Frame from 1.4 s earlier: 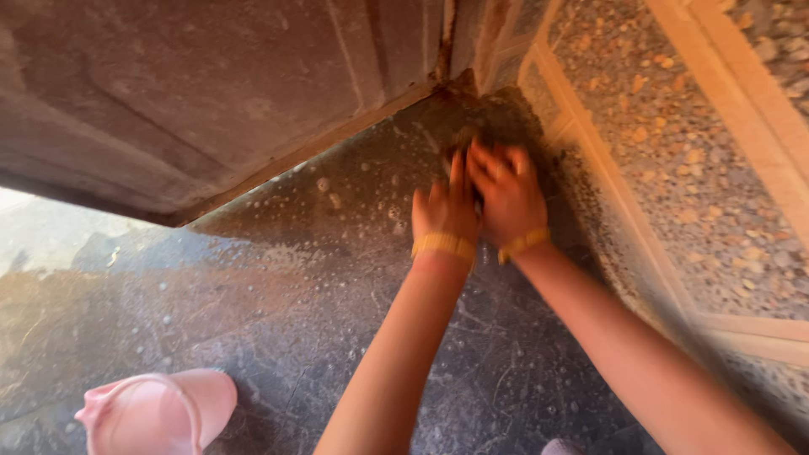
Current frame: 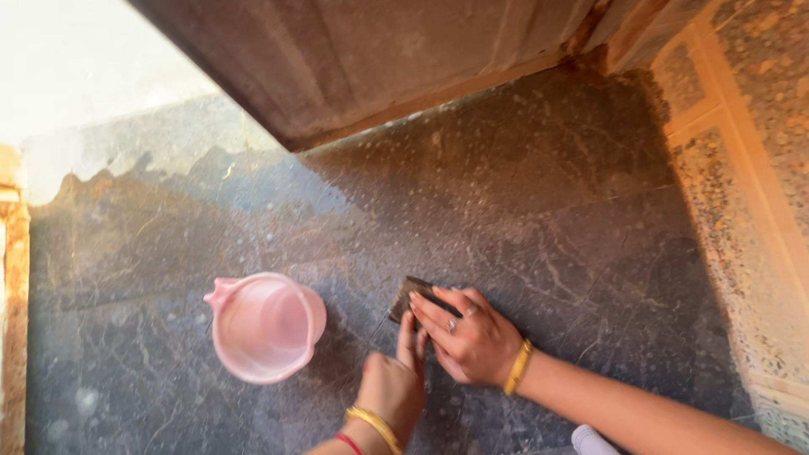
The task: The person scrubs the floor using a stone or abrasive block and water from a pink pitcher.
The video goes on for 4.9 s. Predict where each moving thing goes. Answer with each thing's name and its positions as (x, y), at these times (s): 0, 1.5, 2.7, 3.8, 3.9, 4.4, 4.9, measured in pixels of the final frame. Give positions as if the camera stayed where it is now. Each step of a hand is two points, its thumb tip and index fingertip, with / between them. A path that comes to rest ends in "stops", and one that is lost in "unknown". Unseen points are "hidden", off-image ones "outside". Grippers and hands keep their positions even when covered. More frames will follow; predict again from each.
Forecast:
pink plastic pitcher: (267, 326) (158, 322) (62, 367) stops
dark scrubbing block: (421, 307) (247, 249) (247, 267) (189, 167) (183, 173) (202, 226) (268, 233)
left hand: (409, 364)/(415, 327) (194, 307)/(173, 285) (257, 274)/(249, 243) (215, 168)/(187, 159) (221, 165)/(186, 156) (262, 231)/(197, 208) (313, 255)/(260, 227)
right hand: (436, 332)/(416, 303) (262, 287)/(237, 253) (279, 285)/(263, 264) (212, 196)/(179, 165) (209, 203)/(186, 159) (230, 256)/(186, 226) (273, 266)/(247, 239)

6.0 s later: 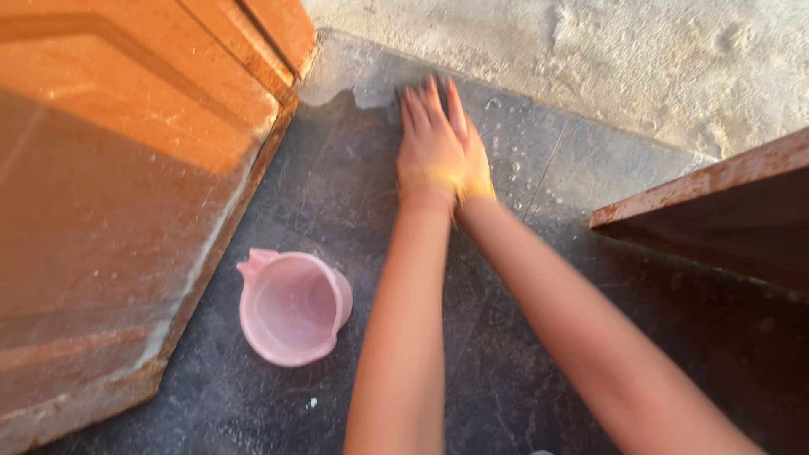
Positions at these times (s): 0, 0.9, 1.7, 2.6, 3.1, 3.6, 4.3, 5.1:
dark scrubbing block: (423, 101) (449, 104) (397, 91) (376, 80) (389, 95) (385, 80) (360, 100) (380, 130)
left hand: (460, 126)/(428, 82) (486, 125)/(451, 93) (441, 112)/(397, 85) (418, 110)/(392, 77) (425, 123)/(407, 88) (421, 114)/(401, 81) (396, 136)/(368, 99) (405, 162)/(376, 120)
right hand: (465, 118)/(446, 88) (484, 118)/(469, 85) (400, 129)/(388, 91) (382, 135)/(367, 91) (385, 131)/(383, 106) (376, 125)/(369, 90) (353, 150)/(348, 109) (376, 173)/(370, 134)

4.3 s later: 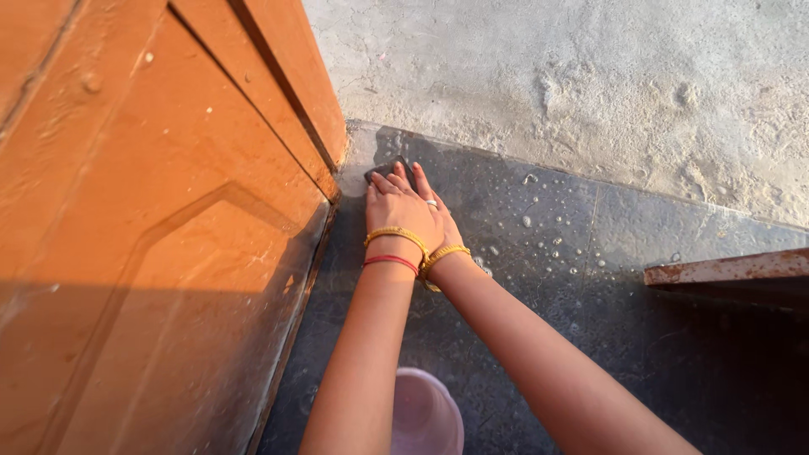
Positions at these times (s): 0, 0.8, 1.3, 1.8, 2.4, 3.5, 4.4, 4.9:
dark scrubbing block: (391, 178) (415, 204) (391, 139) (454, 224) (440, 134) (387, 192) (407, 214) (396, 157)
left hand: (432, 207)/(396, 174) (446, 232)/(410, 195) (429, 165)/(386, 138) (489, 256)/(456, 216) (477, 162)/(439, 131) (418, 211)/(385, 184) (438, 233)/(402, 199) (428, 169)/(391, 145)
right hand: (393, 228)/(380, 189) (418, 245)/(406, 209) (396, 181)/(389, 144) (474, 257)/(458, 218) (433, 191)/(425, 148) (390, 235)/(379, 200) (410, 256)/(396, 218) (400, 194)/(387, 162)

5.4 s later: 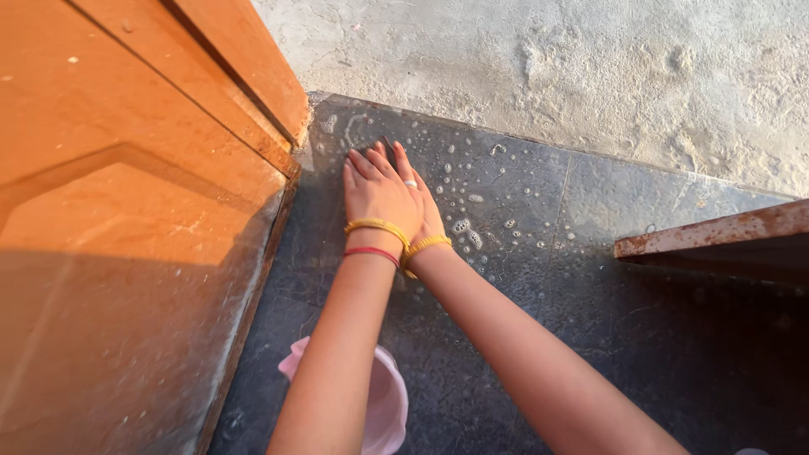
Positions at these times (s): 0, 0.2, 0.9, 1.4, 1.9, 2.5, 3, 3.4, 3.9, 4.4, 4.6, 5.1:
dark scrubbing block: (378, 161) (366, 128) (367, 132) (364, 113) (389, 172) (439, 158) (526, 175) (539, 159) (571, 211) (612, 336) (582, 274) (630, 341)
left hand: (410, 184)/(368, 149) (395, 147)/(354, 120) (397, 153)/(359, 123) (392, 130)/(353, 106) (419, 183)/(375, 158) (470, 175)/(436, 143) (555, 197)/(529, 158) (562, 192)/(527, 152) (596, 239)/(562, 192) (657, 376)/(608, 324) (624, 311)/(576, 272) (692, 387)/(635, 341)
right hand: (387, 194)/(373, 161) (376, 159)/(362, 126) (392, 141)/(369, 120) (390, 117)/(368, 98) (393, 217)/(376, 179) (444, 218)/(431, 174) (538, 223)/(519, 179) (540, 212)/(528, 166) (607, 232)/(582, 200) (615, 335)/(609, 290) (605, 296)/(598, 254) (650, 328)/(620, 292)

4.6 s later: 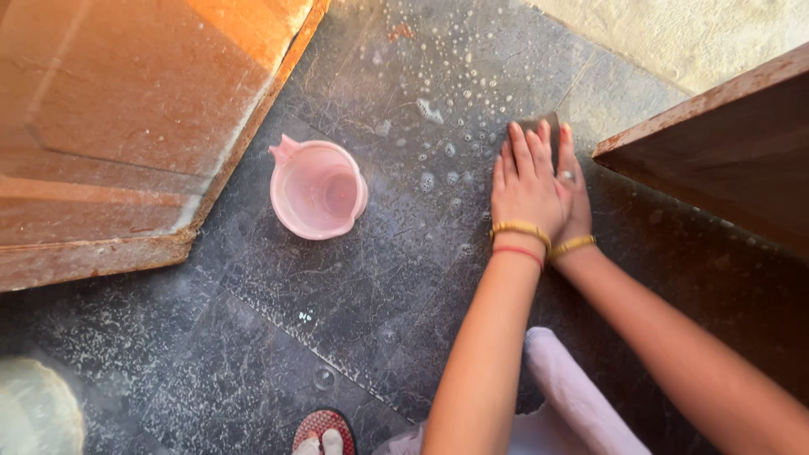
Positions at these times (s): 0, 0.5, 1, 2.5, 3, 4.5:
pink plastic pitcher: (319, 188) (319, 188) (319, 188) (521, 260) (522, 251) (579, 231)
dark scrubbing block: (535, 139) (551, 208) (546, 160) (427, 336) (463, 308) (385, 151)
left hand: (557, 183)/(529, 133) (584, 254)/(552, 199) (573, 206)/(548, 149) (490, 325)/(522, 301) (448, 327)/(470, 294) (378, 185)/(374, 134)
right hand: (547, 164)/(556, 126) (573, 203)/(563, 170) (559, 191)/(565, 148) (429, 352)/(413, 331) (469, 301)/(457, 267) (390, 201)/(378, 147)

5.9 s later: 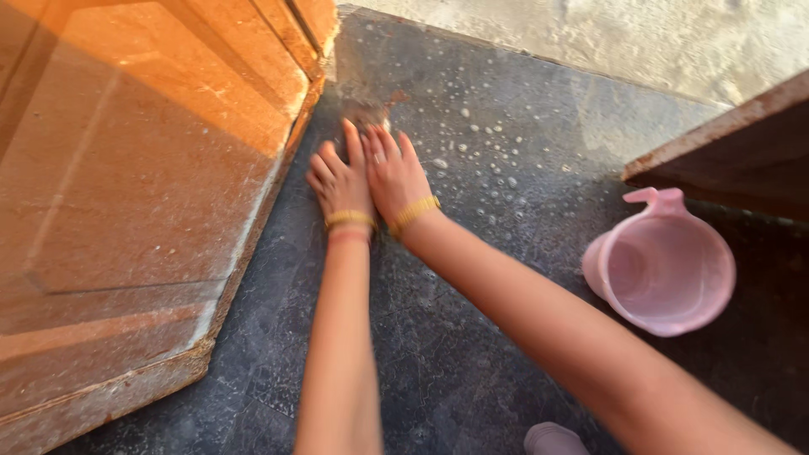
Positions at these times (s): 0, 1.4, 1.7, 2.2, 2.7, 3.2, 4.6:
dark scrubbing block: (364, 129) (462, 179) (475, 91) (502, 213) (492, 129) (492, 235) (424, 67)
left hand: (357, 161)/(347, 127) (443, 209)/(455, 169) (457, 126)/(459, 86) (477, 244)/(499, 201) (462, 161)/(479, 119) (473, 268)/(494, 227) (431, 100)/(404, 47)
right hand: (374, 174)/(367, 135) (450, 226)/(462, 189) (471, 137)/(475, 96) (483, 260)/(497, 223) (476, 176)/(486, 137) (477, 281)/(493, 247) (455, 144)/(438, 110)

